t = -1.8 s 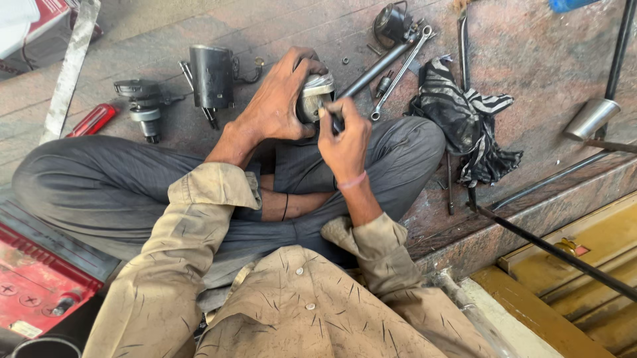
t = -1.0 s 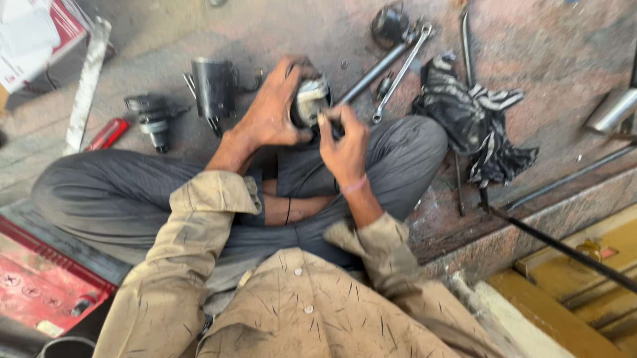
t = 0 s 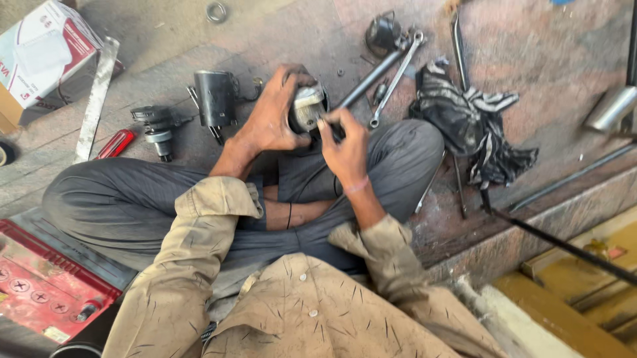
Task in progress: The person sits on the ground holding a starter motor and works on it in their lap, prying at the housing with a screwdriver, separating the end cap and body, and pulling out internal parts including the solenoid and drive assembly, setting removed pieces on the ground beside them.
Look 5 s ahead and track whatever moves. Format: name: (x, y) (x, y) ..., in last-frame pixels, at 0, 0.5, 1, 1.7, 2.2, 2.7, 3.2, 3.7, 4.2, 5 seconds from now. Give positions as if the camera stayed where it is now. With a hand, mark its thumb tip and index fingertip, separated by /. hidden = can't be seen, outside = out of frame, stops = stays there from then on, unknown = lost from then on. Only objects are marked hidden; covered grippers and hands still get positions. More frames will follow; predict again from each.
silver cast starter drive housing: (308, 107) (307, 113) (299, 120) (295, 121) (277, 100) (307, 111) (314, 96) stops
flat metal scraper tool: (333, 127) (342, 132) (331, 133) (332, 140) (356, 119) (347, 105) (340, 52) (338, 49) (359, 78) (340, 112)
left hand: (306, 141)/(311, 82) (303, 146)/(310, 88) (296, 156)/(303, 98) (293, 160)/(292, 86) (282, 127)/(269, 63) (287, 104)/(280, 97) (317, 125)/(295, 136) (307, 131)/(281, 63) (319, 122)/(288, 73) (308, 130)/(300, 79)
right hand: (320, 120)/(326, 120) (328, 125)/(332, 121) (319, 130)/(323, 127) (317, 135)/(320, 131) (343, 118)/(338, 111) (345, 104)/(339, 95) (346, 53)/(340, 44) (341, 45)/(334, 36) (360, 73)/(360, 68) (336, 116)/(342, 116)

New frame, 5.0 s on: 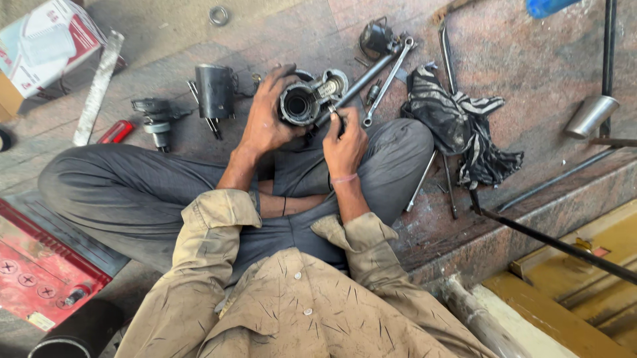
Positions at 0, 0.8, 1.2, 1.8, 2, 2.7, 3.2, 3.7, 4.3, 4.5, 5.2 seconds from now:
flat metal scraper tool: (335, 115) (350, 117) (352, 108) (352, 105) (350, 111) (343, 118) (348, 111) (345, 115) (348, 110) (338, 117) (343, 112)
right hand: (331, 119)/(337, 119) (342, 116)/(344, 112) (340, 107)/(346, 95) (338, 104)/(353, 96) (337, 112)/(351, 104) (330, 118)/(344, 110) (334, 111)/(348, 105) (330, 116)/(344, 109) (333, 112)/(346, 104) (327, 118)/(339, 108) (332, 113)/(346, 102)

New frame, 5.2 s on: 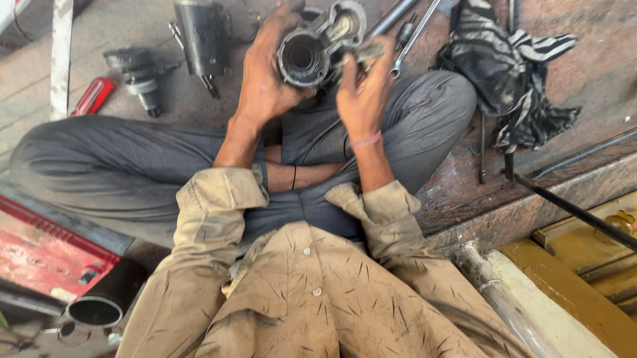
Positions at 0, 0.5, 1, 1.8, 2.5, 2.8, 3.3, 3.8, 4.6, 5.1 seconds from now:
silver cast starter drive housing: (316, 49) (313, 50) (308, 51) (305, 50) (305, 45) (309, 47) (322, 30) (328, 13) (336, 11) (336, 11)
flat metal scraper tool: (363, 54) (370, 47) (358, 61) (359, 58) (366, 48) (364, 61) (369, 55) (370, 50) (372, 52) (388, 21)
left hand: (316, 88)/(299, 23) (314, 89)/(299, 26) (312, 89)/(295, 27) (309, 90)/(293, 29) (310, 86)/(293, 26) (312, 86)/(296, 26) (323, 71)/(302, 7) (323, 70)/outside outside (263, 16)/outside
right hand: (349, 55)/(368, 41) (353, 50)/(370, 43) (340, 53)/(354, 52) (341, 56)/(356, 56) (345, 50)/(361, 49) (345, 57)/(359, 55) (355, 44)/(367, 45) (354, 36)/(363, 33) (353, 40)/(370, 34) (390, 25)/(397, 1)

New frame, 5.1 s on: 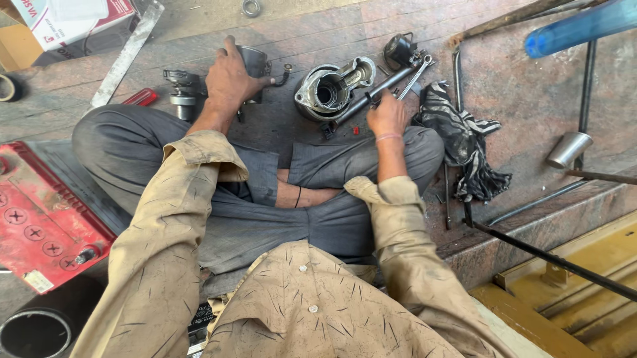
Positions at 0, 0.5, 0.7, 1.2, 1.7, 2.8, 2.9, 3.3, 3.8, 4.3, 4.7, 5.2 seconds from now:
silver cast starter drive housing: (333, 87) (330, 89) (331, 87) (353, 43) (353, 36) stops
dark round metal bowl: (317, 101) (320, 106) (322, 103) (333, 62) stops
black cylindrical motor body: (250, 70) (251, 70) (250, 69) (250, 70) (251, 70) (299, 125) stops
left hand: (279, 81)/(230, 32) (275, 80)/(226, 28) (273, 83)/(224, 31) (274, 84)/(228, 33) (274, 84)/(228, 34) (307, 102)/(312, 109) (309, 99)/(308, 107) (317, 104)/(302, 103) (316, 106)/(298, 103) (316, 116)/(294, 107) (316, 115)/(291, 103) (316, 122)/(289, 107)
right hand: (372, 105)/(377, 90) (295, 119)/(364, 81) (293, 117)/(361, 80) (302, 66)/(381, 32) (321, 75)/(380, 37) (286, 153)/(316, 101) (286, 152)/(311, 109) (290, 147)/(318, 114) (288, 146)/(315, 113) (290, 142)/(313, 115) (291, 137)/(313, 116) (297, 135)/(315, 108)

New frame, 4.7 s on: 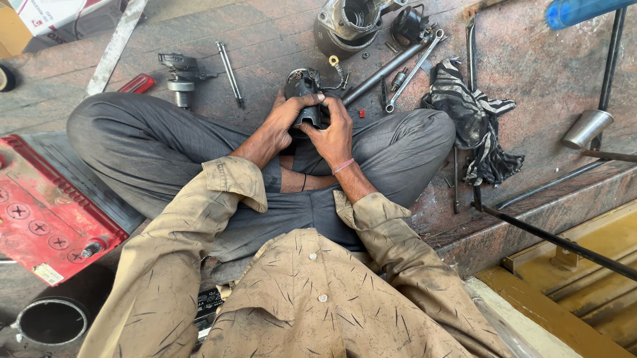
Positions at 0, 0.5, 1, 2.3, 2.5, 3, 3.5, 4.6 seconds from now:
black cylindrical motor body: (306, 107) (306, 107) (306, 110) (302, 116) (301, 119) (301, 119) (308, 131) (443, 196)
armature with end cap and wire: (302, 80) (302, 78) (301, 83) (291, 79) (291, 82) (292, 77) (289, 77) (278, 75)
left hand: (319, 97)/(293, 84) (319, 105)/(292, 89) (314, 107)/(306, 103) (312, 106)/(303, 99) (311, 104)/(306, 103) (297, 76)/(304, 85) (294, 73)/(293, 83) (269, 65)/(282, 88)
right hand: (294, 121)/(316, 99) (300, 118)/(318, 90) (295, 122)/(313, 95) (300, 120)/(310, 94) (302, 118)/(310, 93) (305, 116)/(311, 92) (313, 133)/(316, 113) (448, 199)/(457, 198)

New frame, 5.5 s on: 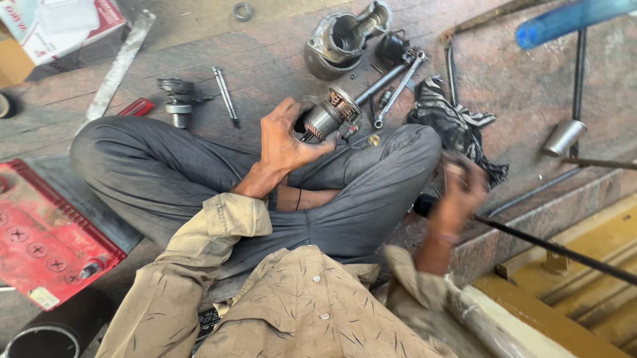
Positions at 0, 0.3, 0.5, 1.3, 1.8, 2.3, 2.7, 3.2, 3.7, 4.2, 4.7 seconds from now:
flat metal scraper tool: (372, 109) (372, 109) (372, 109) (372, 109) (372, 109) (369, 113) (367, 115) (358, 135) (358, 138) (359, 144) (351, 142)
armature with end cap and wire: (327, 116) (341, 135) (348, 145) (342, 161) (287, 114) (288, 108) (313, 143) (314, 155) (316, 159) stops
left hand: (330, 136)/(313, 108) (341, 158)/(329, 126) (343, 168)/(338, 128) (321, 202)/(353, 113) (254, 105)/(303, 85) (286, 112)/(293, 83) (320, 159)/(325, 125) (324, 178)/(329, 130) (329, 184)/(331, 132) (328, 186)/(338, 141) (330, 185)/(337, 133)
right hand: (450, 169)/(457, 161) (392, 135)/(383, 118) (381, 156)/(379, 136) (345, 195)/(363, 150) (470, 120)/(461, 114) (360, 108)/(377, 98) (377, 110)/(375, 107) (360, 132)/(367, 131) (349, 139)/(360, 135) (351, 146)/(358, 139) (351, 139)/(351, 139)

